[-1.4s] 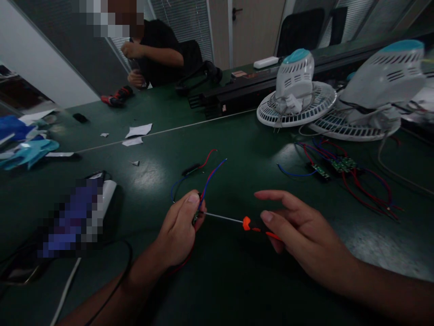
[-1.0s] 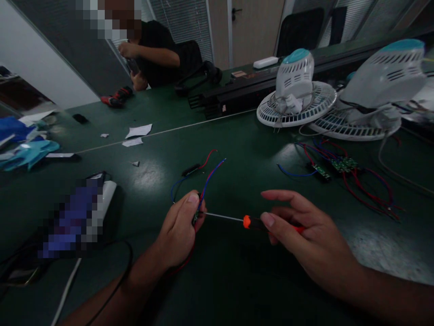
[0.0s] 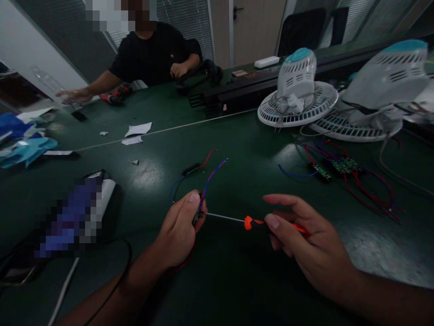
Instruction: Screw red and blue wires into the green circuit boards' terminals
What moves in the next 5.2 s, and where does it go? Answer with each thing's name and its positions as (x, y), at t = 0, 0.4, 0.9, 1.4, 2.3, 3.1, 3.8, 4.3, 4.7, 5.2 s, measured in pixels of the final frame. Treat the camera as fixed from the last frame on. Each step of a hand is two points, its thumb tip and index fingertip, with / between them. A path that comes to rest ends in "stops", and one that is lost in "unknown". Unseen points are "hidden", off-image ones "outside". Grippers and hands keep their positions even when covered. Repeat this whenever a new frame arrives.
right hand: (265, 214)/(262, 202) (267, 213)/(264, 200) (267, 213)/(263, 197) (266, 215)/(264, 196) (266, 219)/(265, 196) (268, 220)/(266, 198) (268, 233)/(269, 205) (271, 217)/(260, 204) (270, 225)/(267, 201) (267, 229)/(266, 204)

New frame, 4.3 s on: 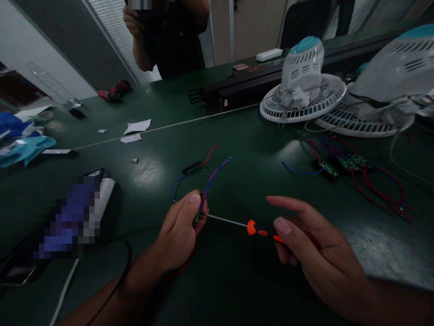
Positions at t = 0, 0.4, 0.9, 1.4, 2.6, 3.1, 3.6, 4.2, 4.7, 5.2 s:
right hand: (276, 218)/(264, 204) (276, 226)/(272, 201) (272, 231)/(271, 204) (276, 222)/(267, 201) (273, 222)/(268, 199) (273, 225)/(270, 200) (277, 225)/(273, 201) (270, 231)/(267, 196) (276, 224)/(269, 200) (270, 228)/(267, 196)

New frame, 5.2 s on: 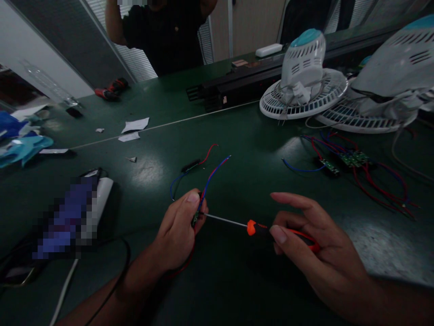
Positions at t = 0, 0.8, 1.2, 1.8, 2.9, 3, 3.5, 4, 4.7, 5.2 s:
right hand: (271, 227)/(267, 194) (274, 228)/(271, 198) (283, 214)/(265, 200) (271, 223)/(270, 199) (272, 223)/(269, 197) (271, 225)/(269, 198) (272, 230)/(275, 198) (276, 221)/(267, 202) (272, 228)/(272, 200) (277, 217)/(264, 204)

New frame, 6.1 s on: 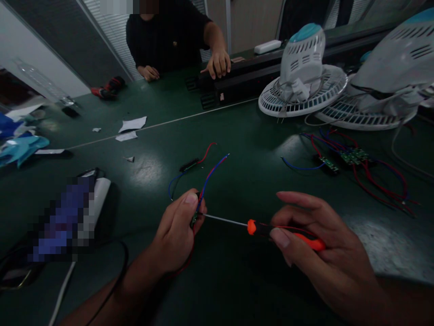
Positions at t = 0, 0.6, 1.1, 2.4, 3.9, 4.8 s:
right hand: (274, 229)/(276, 201) (277, 222)/(266, 201) (276, 227)/(273, 199) stops

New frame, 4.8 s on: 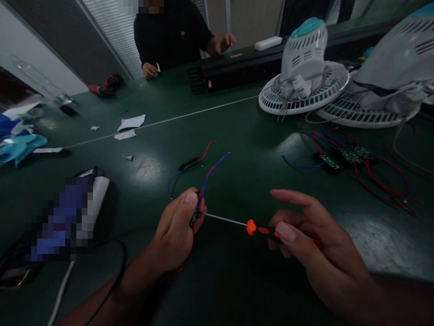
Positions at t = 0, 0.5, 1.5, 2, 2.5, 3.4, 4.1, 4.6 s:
right hand: (277, 224)/(271, 199) (276, 224)/(269, 199) (273, 232)/(277, 197) (278, 219)/(271, 191) (273, 227)/(274, 193) (272, 238)/(273, 199) (275, 227)/(271, 198) (274, 230)/(273, 199)

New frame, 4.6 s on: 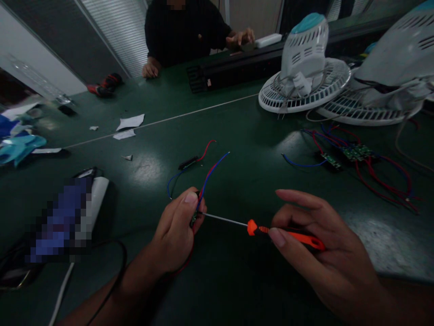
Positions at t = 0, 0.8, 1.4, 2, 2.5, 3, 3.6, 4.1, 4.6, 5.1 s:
right hand: (275, 230)/(274, 198) (275, 237)/(268, 201) (275, 225)/(272, 196) (275, 231)/(275, 199) (277, 221)/(265, 200) (273, 226)/(268, 198) (274, 229)/(272, 198) (284, 213)/(265, 200) (272, 224)/(267, 198) (271, 225)/(270, 197)

